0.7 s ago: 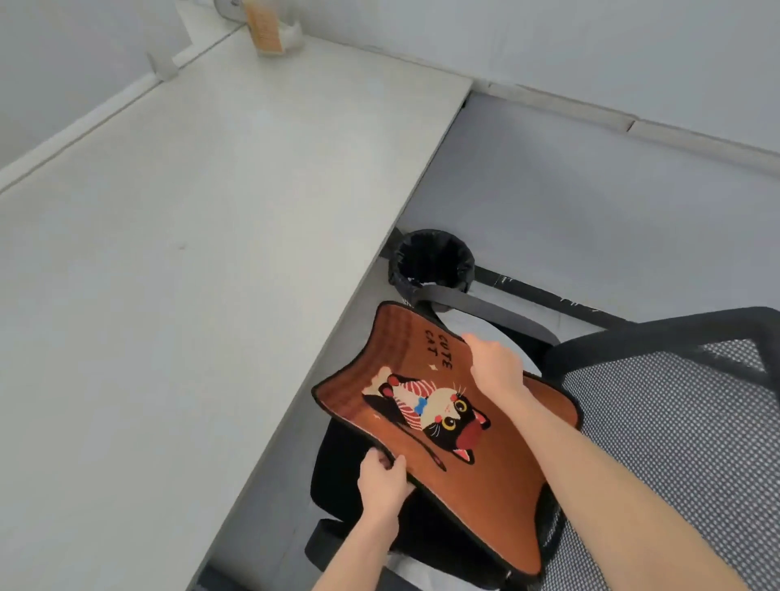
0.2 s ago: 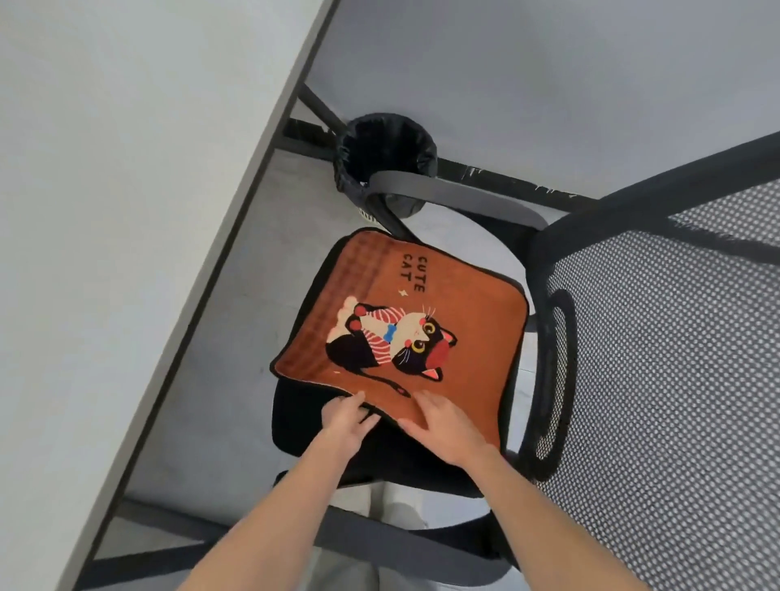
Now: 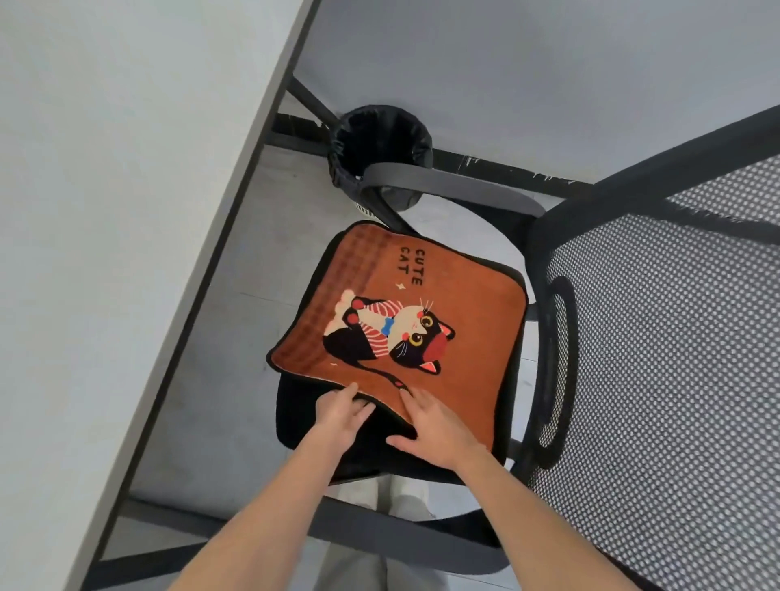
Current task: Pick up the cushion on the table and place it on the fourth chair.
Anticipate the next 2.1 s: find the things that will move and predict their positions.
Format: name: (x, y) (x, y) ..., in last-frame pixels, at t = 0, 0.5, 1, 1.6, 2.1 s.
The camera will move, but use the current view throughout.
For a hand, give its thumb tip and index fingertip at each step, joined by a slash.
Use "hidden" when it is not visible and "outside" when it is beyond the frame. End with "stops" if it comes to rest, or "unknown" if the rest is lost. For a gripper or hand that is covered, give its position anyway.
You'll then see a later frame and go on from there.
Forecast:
orange cat-print cushion: (406, 330) (408, 333) (401, 350) stops
left hand: (358, 386)/(363, 381) (327, 391)/(334, 379) (328, 417)/(336, 419) (332, 438)/(341, 412) (348, 442)/(378, 397)
right hand: (393, 428)/(400, 384) (439, 421)/(420, 390) (442, 454)/(427, 417) (414, 465)/(423, 430) (409, 447)/(403, 414)

